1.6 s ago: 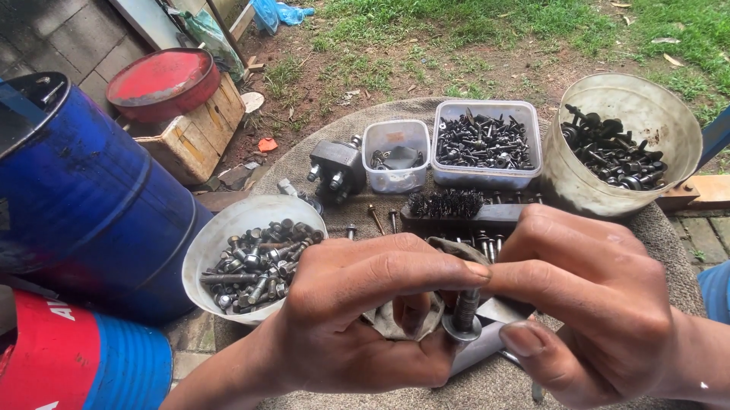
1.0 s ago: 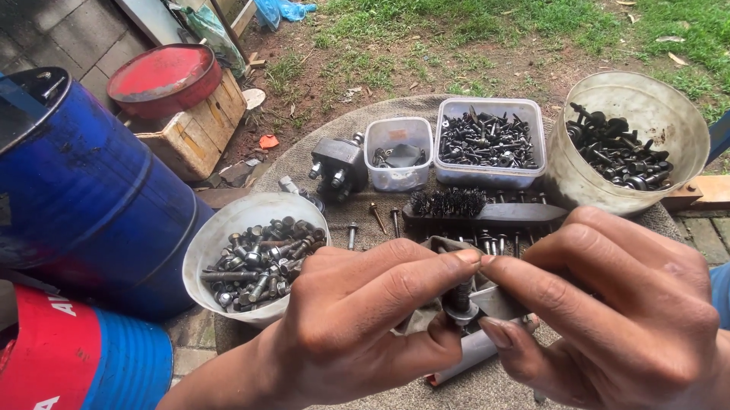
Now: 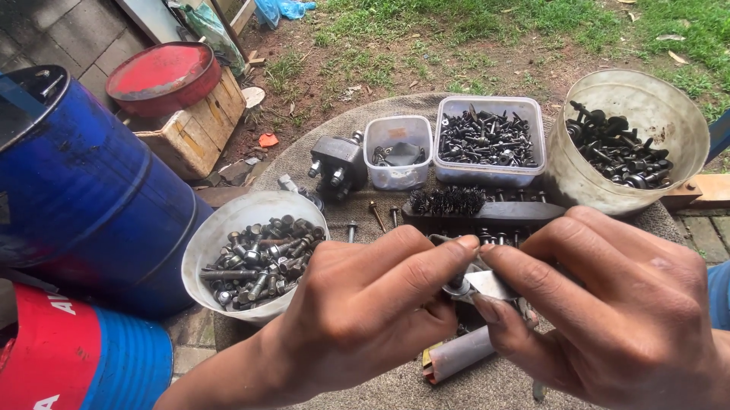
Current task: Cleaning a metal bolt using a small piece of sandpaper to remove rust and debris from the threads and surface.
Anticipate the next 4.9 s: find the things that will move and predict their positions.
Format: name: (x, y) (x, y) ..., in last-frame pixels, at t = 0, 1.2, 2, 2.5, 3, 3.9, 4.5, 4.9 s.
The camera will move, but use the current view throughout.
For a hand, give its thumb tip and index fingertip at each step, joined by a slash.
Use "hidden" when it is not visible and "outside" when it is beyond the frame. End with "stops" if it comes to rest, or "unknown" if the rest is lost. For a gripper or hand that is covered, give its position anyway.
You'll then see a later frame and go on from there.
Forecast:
flanged metal bolt: (457, 284) (472, 310) (473, 315) (475, 314) (470, 310) (466, 302) (473, 311) (474, 317)
small grey piece of sandpaper: (490, 285) (510, 312) (516, 317) (516, 318) (511, 312) (504, 308) (515, 311) (516, 316)
left hand: (457, 279)/(468, 241) (461, 315)/(482, 269) (449, 318)/(483, 274) (451, 321)/(485, 274) (451, 313)/(483, 273) (445, 297)/(481, 261) (466, 319)/(485, 271) (460, 323)/(486, 275)
right hand: (482, 293)/(485, 248) (509, 328)/(498, 273) (513, 329)/(491, 269) (512, 329)/(496, 273) (505, 328)/(502, 274) (493, 316)/(498, 268) (508, 322)/(501, 267) (507, 327)/(503, 273)

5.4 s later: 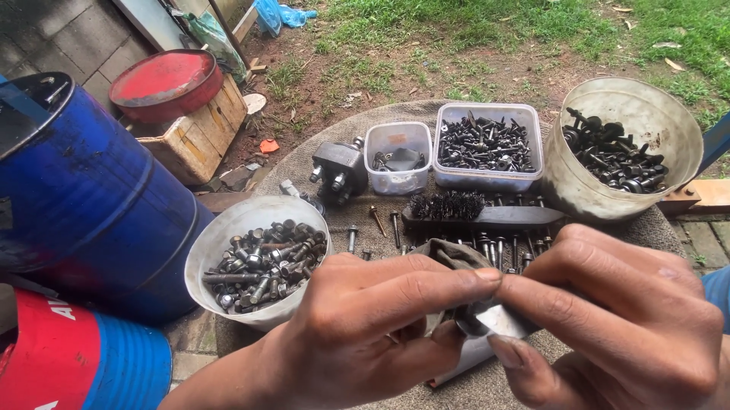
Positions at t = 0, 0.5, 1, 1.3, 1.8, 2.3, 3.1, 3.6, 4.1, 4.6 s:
flanged metal bolt: (471, 315) (471, 313) (468, 299) (459, 273) (451, 245) (454, 245) (461, 262) (466, 255) (460, 252) (456, 246)
small grey piece of sandpaper: (503, 321) (515, 322) (506, 302) (488, 276) (478, 245) (483, 247) (508, 251) (525, 251) (514, 258) (493, 251)
left hand: (464, 313)/(489, 276) (459, 317)/(476, 272) (458, 308)/(480, 263) (444, 283)/(469, 240) (439, 259)/(462, 211) (448, 268)/(464, 215) (454, 283)/(468, 227) (471, 277)/(464, 220) (474, 275)/(459, 214) (457, 250)/(456, 209)
right hand: (498, 330)/(494, 276) (508, 332)/(493, 268) (497, 316)/(498, 260) (480, 288)/(487, 250) (469, 253)/(474, 226) (476, 259)/(479, 226) (505, 260)/(495, 244) (467, 285)/(466, 261) (479, 279)/(473, 254) (486, 270)/(497, 224)

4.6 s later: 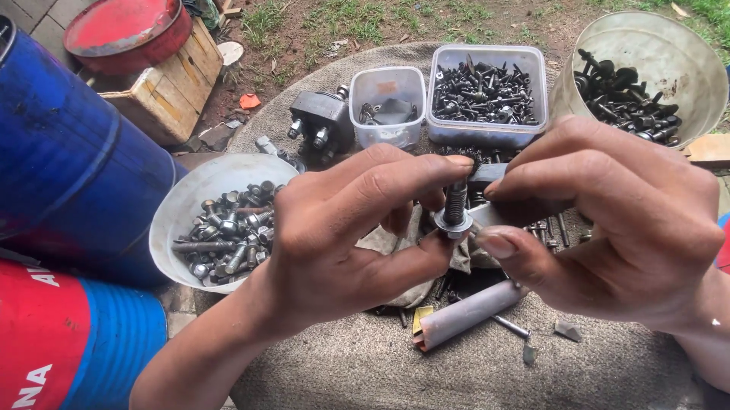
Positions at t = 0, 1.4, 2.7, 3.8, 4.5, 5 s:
flanged metal bolt: (454, 210) (448, 189) (449, 200) (460, 223) (468, 256) (449, 237)
small grey piece of sandpaper: (496, 215) (481, 196) (480, 205) (500, 224) (515, 234) (513, 198)
left hand: (454, 214)/(456, 167) (449, 202)/(455, 150) (440, 206)/(454, 160) (447, 237)/(470, 191) (458, 272)/(475, 220) (461, 290)/(459, 184)
right hand: (488, 237)/(501, 184) (474, 216)/(489, 174) (479, 228)/(486, 185) (497, 255)/(509, 198) (518, 268)/(514, 206) (497, 227)/(526, 166)

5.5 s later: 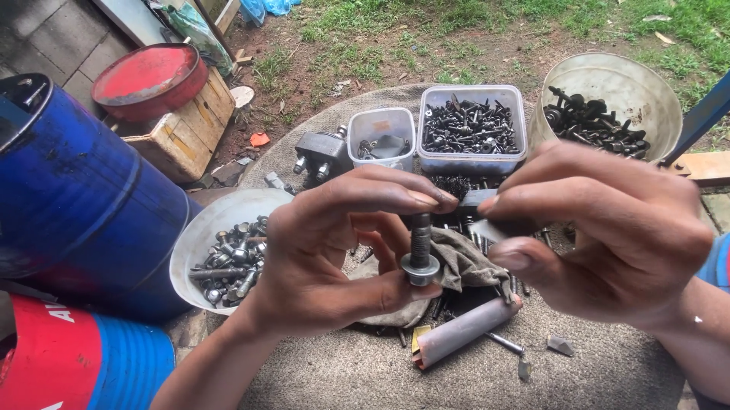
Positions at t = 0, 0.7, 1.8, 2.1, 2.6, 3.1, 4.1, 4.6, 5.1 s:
flanged metal bolt: (420, 249) (435, 252) (429, 250) (428, 249) (422, 280) (423, 273) (432, 272) (433, 272) (437, 286)
small grey piece of sandpaper: (494, 230) (501, 262) (458, 259) (462, 256) (495, 246) (485, 259) (461, 276) (464, 277) (473, 274)
left hand: (430, 289)/(421, 208) (436, 265)/(429, 219) (437, 274)/(431, 241) (432, 276)/(423, 215) (446, 312)/(423, 235) (436, 293)/(419, 232) (435, 289)/(437, 235) (435, 287)/(438, 235) (440, 300)/(441, 248)
right hand: (498, 245)/(490, 203) (447, 289)/(441, 262) (461, 282)/(482, 243) (464, 278)/(486, 241) (492, 255)/(490, 230) (506, 270)/(504, 238) (471, 298)/(481, 257) (477, 302)/(484, 258) (483, 294)/(493, 256)

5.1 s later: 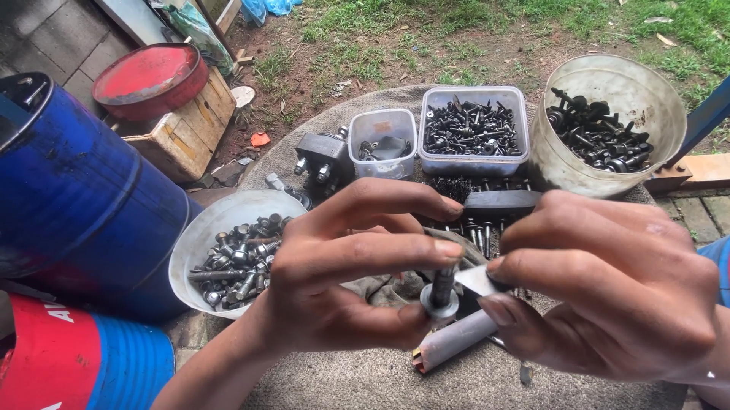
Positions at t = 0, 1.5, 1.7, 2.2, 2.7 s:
small grey piece of sandpaper: (478, 279) (509, 312) (520, 304) (487, 293) (479, 298)
right hand: (488, 300)/(498, 261) (456, 337)/(438, 306) (452, 332)/(469, 312) (511, 317)/(484, 268) (498, 320)/(503, 271)

